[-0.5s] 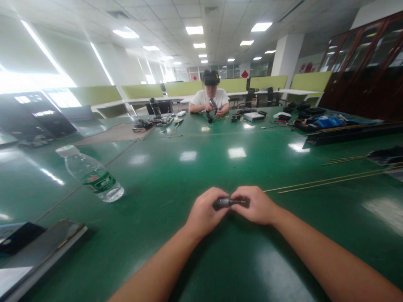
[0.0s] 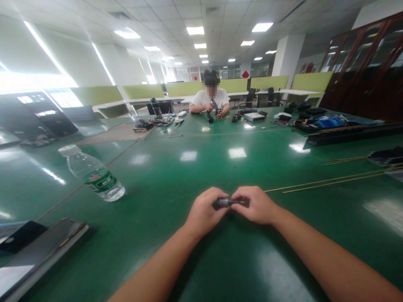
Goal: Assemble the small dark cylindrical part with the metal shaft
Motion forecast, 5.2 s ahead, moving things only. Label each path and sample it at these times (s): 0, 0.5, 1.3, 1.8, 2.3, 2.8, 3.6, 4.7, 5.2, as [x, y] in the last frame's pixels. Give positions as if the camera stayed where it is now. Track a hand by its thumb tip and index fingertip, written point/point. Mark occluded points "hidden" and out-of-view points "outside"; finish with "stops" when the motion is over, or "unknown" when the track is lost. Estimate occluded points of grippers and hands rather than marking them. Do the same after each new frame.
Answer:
small black tape-like roll: [222, 202] [221, 202] [220, 201] [218, 200] [217, 200] [216, 199] [215, 197] [138, 208] [106, 238]
long thin brass rod: [322, 181] [322, 180] [323, 180] [323, 180] [323, 181] [323, 181] [324, 181] [331, 183] [335, 185]
left hand: [228, 206]/[229, 200] [227, 206]/[227, 199] [225, 205]/[226, 198] [223, 203]/[224, 196] [222, 203]/[223, 196] [221, 202]/[223, 195] [220, 201]/[221, 194] [144, 210]/[137, 199] unknown

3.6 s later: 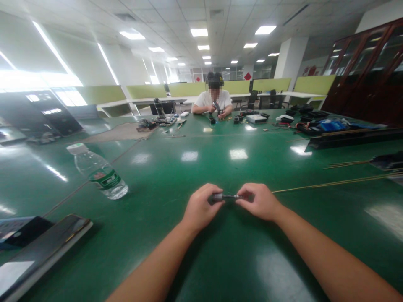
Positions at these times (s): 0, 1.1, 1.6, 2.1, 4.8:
small black tape-like roll: [217, 197] [142, 206] [112, 234] [46, 296] hidden
long thin brass rod: [326, 184] [332, 186] stops
left hand: [221, 201]/[223, 194] [148, 208]/[141, 197] unknown
right hand: [238, 201]/[238, 200] [238, 203]/[238, 200] [238, 205]/[238, 203] [236, 210]/[238, 210] [236, 217]/[234, 211]

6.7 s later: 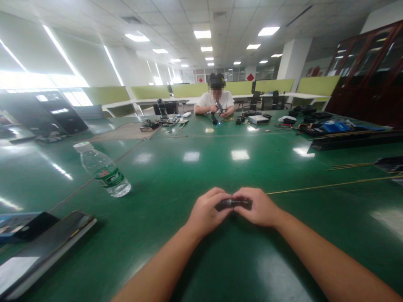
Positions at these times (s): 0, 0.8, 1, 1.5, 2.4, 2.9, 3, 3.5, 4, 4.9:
small black tape-like roll: [225, 203] [226, 204] [226, 204] [225, 203] [222, 202] [220, 201] [221, 201] [219, 200] [218, 199] [134, 215]
long thin brass rod: [327, 185] [328, 186] [329, 186] [329, 185] [328, 186] [328, 185] [329, 185] [330, 184] [330, 185] [340, 185]
left hand: [231, 208]/[233, 200] [231, 209]/[233, 200] [231, 208]/[233, 200] [230, 208]/[232, 199] [227, 206]/[230, 198] [226, 205]/[227, 197] [226, 205]/[227, 197] [224, 204]/[226, 196] [223, 203]/[224, 195] [147, 210]/[145, 204]

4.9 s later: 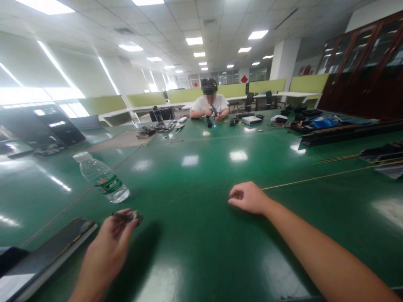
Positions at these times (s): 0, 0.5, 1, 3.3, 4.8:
small black tape-like roll: [132, 217] [109, 238] [68, 278] [135, 211] [224, 197]
long thin brass rod: [319, 177] [321, 178] [319, 178] [318, 177] [309, 176]
right hand: [230, 202]/[231, 199] [229, 204]/[230, 201] [229, 205]/[230, 203] [228, 210]/[230, 206] [228, 208]/[239, 206]

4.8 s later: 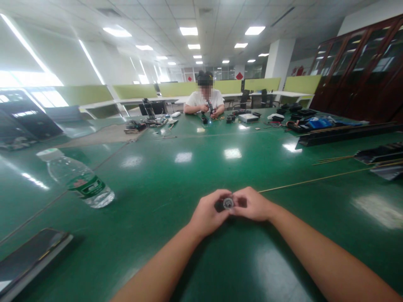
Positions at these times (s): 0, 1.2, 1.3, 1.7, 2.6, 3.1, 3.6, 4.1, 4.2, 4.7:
left hand: [231, 209]/[232, 197] [229, 204]/[231, 191] [228, 204]/[230, 193] [230, 205]/[228, 195] [223, 202]/[225, 195] stops
right hand: [229, 213]/[240, 211] [229, 213]/[239, 211] [229, 214]/[239, 211] [229, 214]/[238, 212] [233, 203]/[228, 196] [231, 203]/[228, 200] stops

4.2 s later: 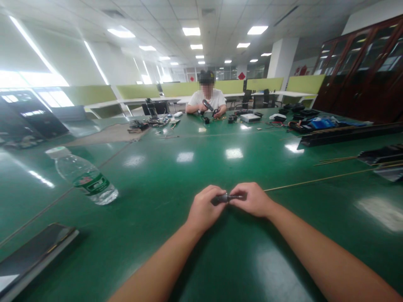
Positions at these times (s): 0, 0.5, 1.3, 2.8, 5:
small black tape-like roll: [222, 198] [221, 198] [219, 197] [216, 193] [48, 298]
left hand: [225, 201]/[227, 196] [225, 201]/[226, 196] [223, 200]/[224, 195] [219, 197]/[220, 191] [176, 234]/[181, 227]

